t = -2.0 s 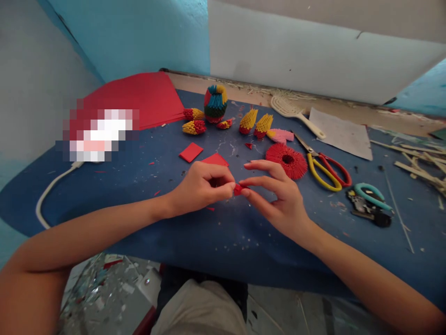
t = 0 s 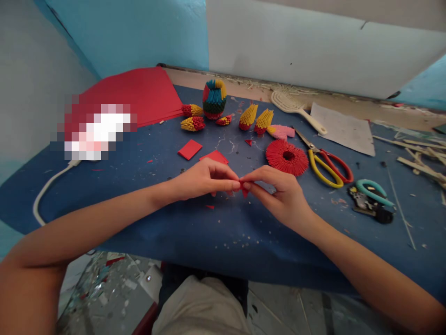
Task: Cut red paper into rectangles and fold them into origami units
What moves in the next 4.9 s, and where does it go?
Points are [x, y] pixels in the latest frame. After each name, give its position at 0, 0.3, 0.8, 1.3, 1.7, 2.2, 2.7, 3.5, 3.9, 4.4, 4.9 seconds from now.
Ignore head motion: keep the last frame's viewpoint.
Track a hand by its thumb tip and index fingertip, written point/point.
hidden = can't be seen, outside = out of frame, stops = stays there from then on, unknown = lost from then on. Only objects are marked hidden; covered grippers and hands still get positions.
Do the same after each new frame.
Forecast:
small folded red paper unit: [243, 186] [244, 181] [239, 181] [235, 174] [237, 181] [242, 184] [243, 184] [246, 152] stops
red paper rectangle folded into a unit: hidden hidden hidden hidden hidden hidden hidden [218, 165] [217, 166] [223, 169] [232, 185]
left hand: [240, 186]/[242, 188] [241, 181]/[239, 183] [234, 183]/[236, 188] [232, 174]/[233, 180] [229, 176]/[230, 185] [241, 182]/[235, 190] [237, 188]/[240, 187] [218, 177]/[212, 169] [213, 173]/[213, 168] [218, 171]/[221, 169] [234, 185]/[232, 184]
right hand: [246, 185]/[240, 184] [241, 188]/[240, 180] [241, 185]/[238, 184] [245, 185]/[234, 178] [243, 187]/[235, 180] [246, 188]/[241, 179] [245, 185]/[244, 183] [252, 150]/[253, 150] [267, 146]/[267, 143] [250, 180]/[240, 170] [246, 188]/[240, 186]

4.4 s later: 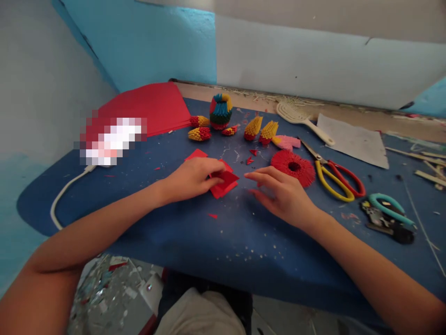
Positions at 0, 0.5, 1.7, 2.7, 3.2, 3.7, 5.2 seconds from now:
red paper rectangle folded into a unit: [227, 179] [236, 195] [243, 191] [233, 195] [235, 196] [241, 195] [247, 196]
left hand: [223, 180]/[226, 178] [238, 195]/[236, 194] [236, 195]/[239, 195] [239, 177]/[236, 184] [242, 183]/[239, 189] [238, 196]/[243, 195] [242, 194]/[242, 198]
right hand: [254, 190]/[244, 180] [250, 198]/[244, 196] [244, 193]/[245, 191] [232, 207]/[234, 213] [246, 200]/[238, 199] [247, 200]/[242, 201] [249, 195]/[244, 201]

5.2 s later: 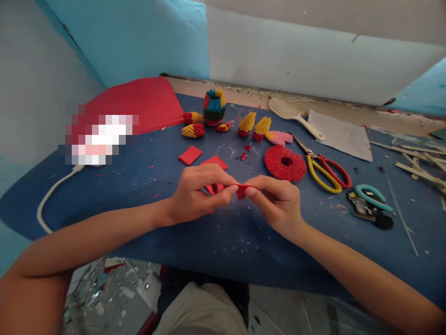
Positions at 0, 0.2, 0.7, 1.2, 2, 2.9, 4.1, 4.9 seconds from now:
red paper rectangle folded into a unit: [242, 191] [239, 194] [240, 191] [235, 181] [241, 182] [228, 190] [239, 205] [239, 178]
left hand: [238, 189]/[237, 193] [235, 194]/[233, 199] [236, 195]/[239, 195] [230, 182]/[230, 183] [235, 185]/[230, 190] [230, 186]/[235, 194] [231, 203]/[233, 215] [238, 184]/[238, 196]
right hand: [244, 190]/[239, 196] [244, 196]/[238, 199] [246, 193]/[240, 194] [243, 189]/[238, 179] [244, 185]/[243, 181] [248, 195]/[234, 192] [242, 196]/[245, 170] [247, 182]/[245, 184]

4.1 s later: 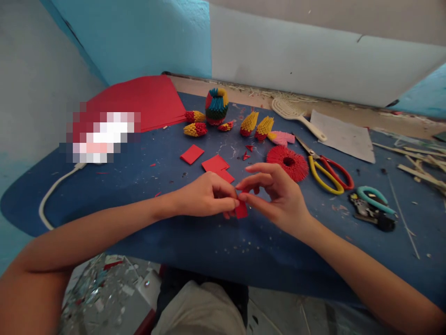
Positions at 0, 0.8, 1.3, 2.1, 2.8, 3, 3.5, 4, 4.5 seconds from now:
red paper rectangle folded into a unit: [240, 205] [241, 178] [238, 180] [247, 191] [240, 194] [241, 195] [240, 201] [241, 199] [236, 194]
left hand: [233, 203]/[234, 215] [240, 184]/[239, 196] [232, 187]/[226, 199] [242, 186]/[239, 191] [237, 192]/[233, 201] [236, 193]/[234, 202] [235, 199]/[235, 205] [235, 200]/[231, 205] [232, 193]/[228, 200]
right hand: [244, 195]/[247, 169] [249, 182]/[247, 184] [242, 185]/[254, 174] [251, 188]/[246, 182] [244, 189]/[240, 188] [245, 191]/[241, 192] [244, 197]/[241, 200] [244, 196]/[243, 198] [238, 197]/[235, 194]

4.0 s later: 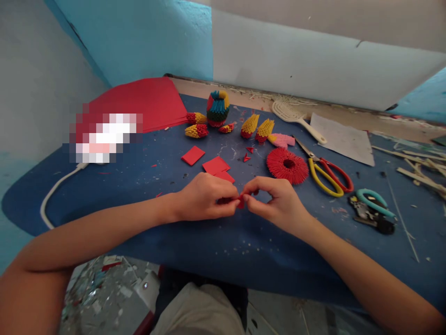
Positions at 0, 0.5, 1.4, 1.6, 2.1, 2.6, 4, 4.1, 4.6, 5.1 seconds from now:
red paper rectangle folded into a unit: [241, 200] [237, 195] [239, 185] [239, 190] [246, 186] [241, 187] [238, 186] [239, 181] [233, 183] [241, 190]
left hand: [236, 202]/[231, 206] [232, 194]/[228, 202] [232, 186]/[235, 192] [232, 191]/[235, 197] [238, 189]/[236, 196] [237, 188]/[239, 188] [235, 186]/[237, 190] [235, 184]/[237, 187] [233, 177]/[234, 185] [245, 187]/[235, 195]
right hand: [244, 197]/[243, 200] [239, 198]/[236, 195] [244, 200]/[232, 193] [245, 192]/[240, 190] [243, 189]/[248, 181] [244, 189]/[243, 186] [243, 187]/[242, 187] [245, 184]/[244, 184] [241, 189]/[234, 182] [244, 193]/[241, 188]

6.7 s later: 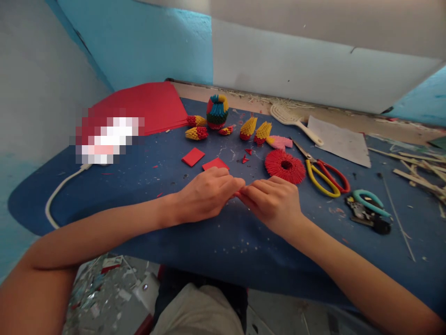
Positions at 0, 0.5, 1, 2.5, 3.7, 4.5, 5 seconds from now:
small folded red paper unit: [245, 160] [245, 160] [245, 160] [245, 160] hidden [247, 161] [230, 157]
red paper rectangle folded into a unit: [238, 194] [239, 188] [247, 163] [239, 166] stops
red modular origami ring: [284, 167] [284, 167] [284, 167] [284, 167] [244, 150] [204, 179] [204, 176]
left hand: [235, 191]/[239, 191] [238, 191]/[235, 180] [229, 191]/[232, 177] [221, 171]/[226, 169] [234, 154]/[232, 130] [211, 175]/[215, 163] [212, 171]/[214, 160]
right hand: [239, 193]/[248, 199] [241, 188]/[241, 193] [249, 167]/[254, 169] [253, 178]/[250, 179] [256, 149]/[256, 138] [250, 163]/[247, 163] [231, 158]/[228, 157]

